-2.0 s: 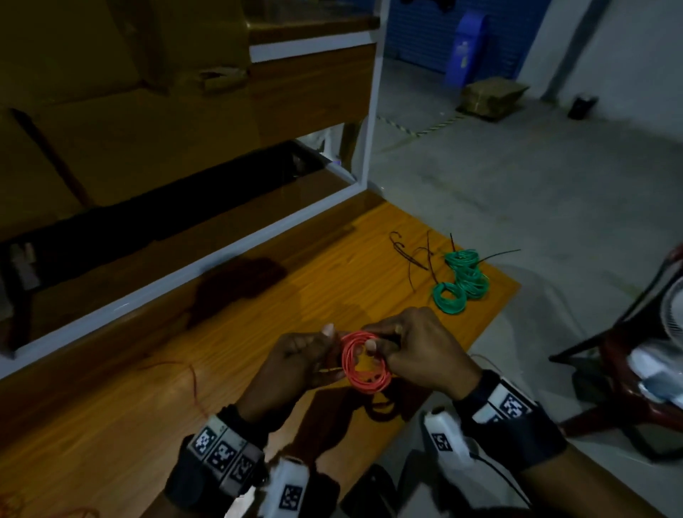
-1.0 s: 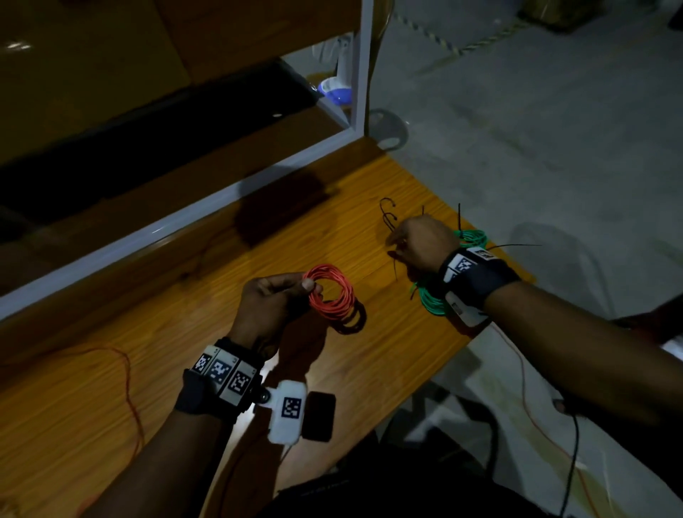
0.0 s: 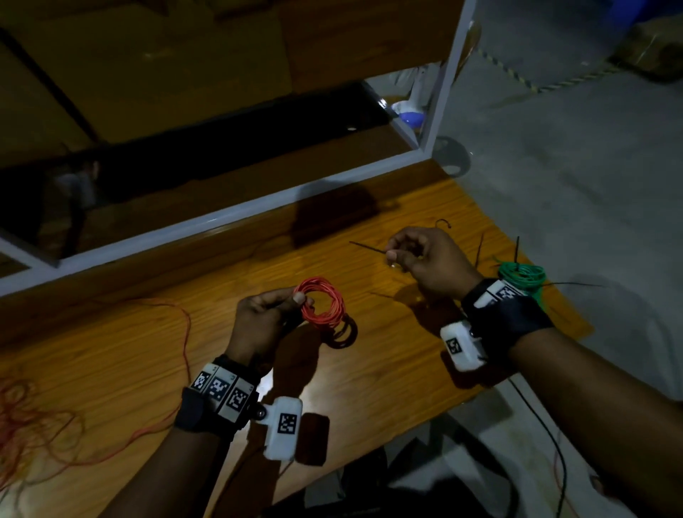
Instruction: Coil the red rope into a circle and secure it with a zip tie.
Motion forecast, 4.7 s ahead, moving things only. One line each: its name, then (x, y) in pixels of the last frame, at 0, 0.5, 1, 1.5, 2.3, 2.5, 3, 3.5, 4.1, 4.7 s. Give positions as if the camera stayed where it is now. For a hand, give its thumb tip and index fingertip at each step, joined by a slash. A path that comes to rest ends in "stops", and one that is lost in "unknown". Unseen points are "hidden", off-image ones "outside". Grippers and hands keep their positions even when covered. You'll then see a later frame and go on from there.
small red rope coil: (320, 301) (230, 309) (178, 315) (182, 322) (187, 312) (177, 301) (186, 308) (179, 311) (178, 324) (184, 334)
black zip tie: (376, 250) (296, 289) (177, 339) (172, 317) (155, 310) (147, 305) (184, 330) (170, 339) (161, 361) (141, 317)
left hand: (298, 297)/(303, 296) (207, 306)/(214, 301) (159, 312)/(159, 301) (165, 318)/(169, 306) (171, 320)/(179, 307) (163, 315)/(145, 280) (165, 307)/(159, 288) (160, 305)/(150, 284) (159, 314)/(155, 291) (165, 321)/(168, 298)
right hand: (390, 252)/(388, 250) (300, 274)/(292, 252) (194, 341)/(196, 357) (189, 327)/(190, 345) (184, 316)/(181, 340) (178, 310)/(174, 331) (214, 307)/(212, 316) (206, 365)/(212, 344) (148, 327)/(149, 330) (170, 317)/(159, 309)

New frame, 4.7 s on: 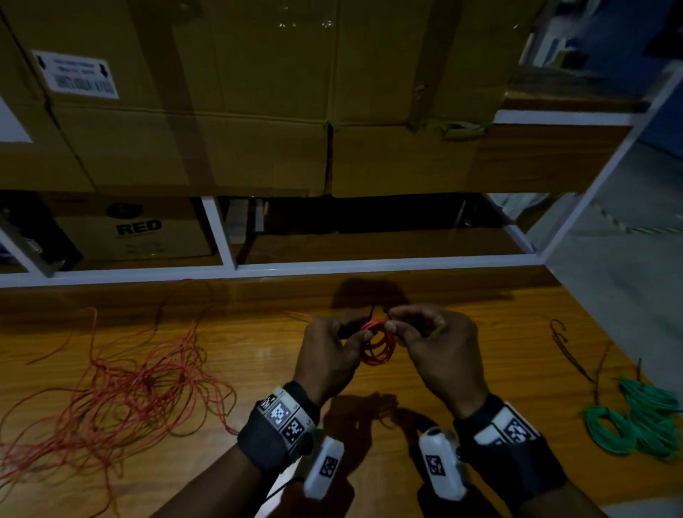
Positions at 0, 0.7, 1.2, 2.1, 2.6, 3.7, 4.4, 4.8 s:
small red rope coil: (377, 342) (380, 343) (376, 344) (378, 340) (377, 338) (383, 339) (398, 367) (413, 374)
black zip tie: (371, 317) (377, 318) (400, 340) (378, 314) (377, 314) (394, 313) (410, 323) (398, 360)
left hand: (367, 328)/(370, 311) (371, 332)/(375, 312) (368, 334)/(371, 313) (369, 331)/(375, 311) (367, 332)/(374, 311) (376, 337)/(389, 304) (389, 351)/(396, 334) (394, 363)/(398, 348)
right hand: (390, 323)/(393, 314) (391, 314)/(386, 310) (397, 310)/(395, 304) (389, 315)/(388, 306) (386, 316)/(384, 309) (406, 296)/(400, 302) (449, 254)/(443, 252) (421, 362)/(415, 324)

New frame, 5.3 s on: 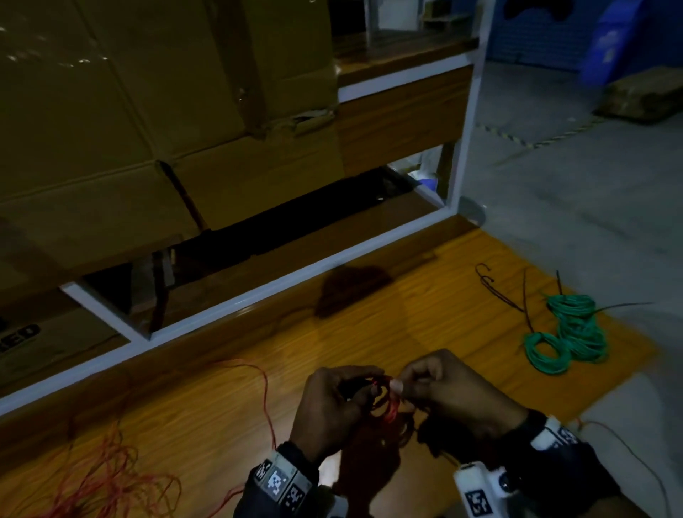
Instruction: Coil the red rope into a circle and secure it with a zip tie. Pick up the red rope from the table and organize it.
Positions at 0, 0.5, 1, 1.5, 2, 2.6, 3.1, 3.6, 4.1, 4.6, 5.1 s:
small red rope coil: (386, 399) (455, 365) (510, 330) (522, 333) (514, 332) (492, 362) hidden hidden hidden hidden hidden
black zip tie: (384, 381) (433, 352) (484, 312) (480, 324) (486, 321) hidden hidden hidden hidden hidden hidden
loose tangled red rope: (101, 489) (101, 489) (101, 489) (101, 489) (101, 489) (101, 489) (101, 489) (91, 512) (117, 508) (151, 482) (140, 481)
left hand: (373, 385)/(385, 369) (421, 359)/(435, 342) (466, 332)/(462, 322) (446, 346)/(444, 338) (419, 365)/(422, 361) (268, 505)/(267, 496) outside outside outside (0, 482)/outside outside
right hand: (388, 378)/(400, 401) (468, 339)/(459, 345) (496, 330)/(486, 331) (502, 332)/(512, 342) (504, 341)/(510, 348) (327, 453)/(343, 465) outside outside/(148, 504) (171, 479)/(171, 463) (150, 476)/(148, 478) (152, 447)/(151, 454)

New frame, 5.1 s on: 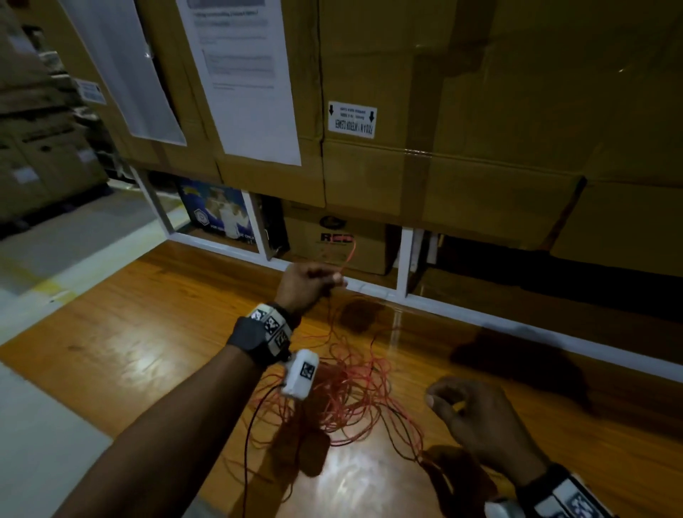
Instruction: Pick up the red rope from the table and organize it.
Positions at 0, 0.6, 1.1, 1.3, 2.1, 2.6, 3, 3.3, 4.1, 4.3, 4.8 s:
loose tangled red rope: (347, 390) (359, 386) (340, 401) (345, 401) (338, 399) (334, 401) (354, 386) (389, 363) (384, 392) (363, 381) (355, 380)
left hand: (338, 277)/(340, 277) (399, 295)/(402, 308) (352, 333)/(349, 343) (360, 311)/(364, 318) (291, 328)/(302, 331) (318, 338)/(298, 324) (283, 327)/(289, 330) (221, 326)/(227, 323) (389, 344)/(396, 339) (357, 318)/(363, 313) (355, 318)/(360, 324)
right hand: (427, 401)/(429, 407) (408, 314)/(401, 286) (681, 330)/(644, 317) (585, 383)/(613, 354) (359, 388)/(358, 384) (339, 358)/(340, 363) (400, 313)/(395, 320) (533, 283)/(527, 280) (488, 268)/(478, 266) (537, 275)/(530, 269) (450, 312)/(464, 295)

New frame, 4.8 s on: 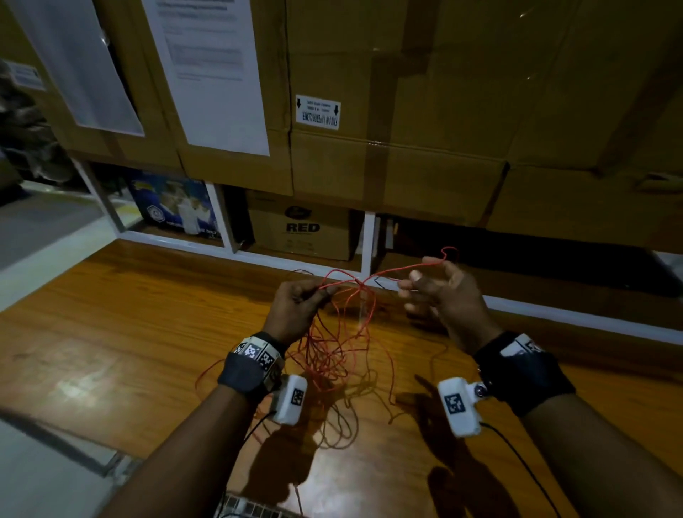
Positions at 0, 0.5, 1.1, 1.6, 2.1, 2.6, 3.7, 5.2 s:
loose tangled red rope: (331, 352) (337, 360) (337, 353) (311, 361) (336, 362) (333, 368) (361, 354) (325, 364)
left hand: (333, 287)/(338, 293) (344, 303)/(342, 323) (334, 288)/(340, 299) (296, 295)/(300, 309) (374, 302)/(362, 245) (351, 217)/(358, 221) (358, 185)/(367, 180) (312, 127)/(324, 128)
right hand: (414, 272)/(423, 259) (377, 276)/(375, 290) (368, 333)/(366, 319) (428, 304)/(428, 309) (433, 258)/(419, 272) (442, 286)/(441, 289) (389, 271)/(380, 274) (359, 311)/(361, 308)

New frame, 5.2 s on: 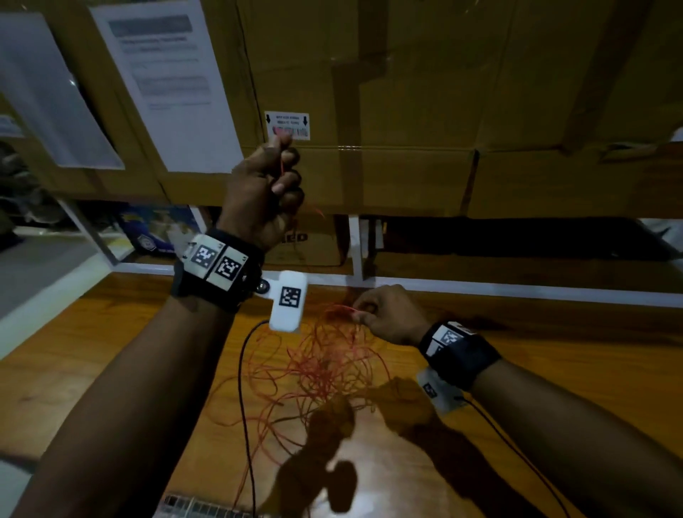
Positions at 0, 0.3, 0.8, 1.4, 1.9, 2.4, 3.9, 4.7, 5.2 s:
loose tangled red rope: (320, 368) (323, 368) (372, 359) (300, 364) (325, 370) (320, 365) (329, 367) (346, 379) (367, 394)
left hand: (277, 141)/(288, 140) (225, 162)/(232, 158) (389, 249)/(399, 249) (375, 287)/(379, 284) (466, 395)/(477, 422) (424, 416)/(421, 368) (469, 405)/(463, 399) (471, 420)/(463, 422) (379, 378)/(373, 391)
right hand: (351, 312)/(353, 310) (373, 311)/(378, 293) (405, 309)/(398, 309) (493, 399)/(496, 421) (460, 366)/(455, 377) (471, 401)/(457, 408) (499, 408)/(493, 414) (466, 438)/(455, 425) (611, 454)/(609, 425)

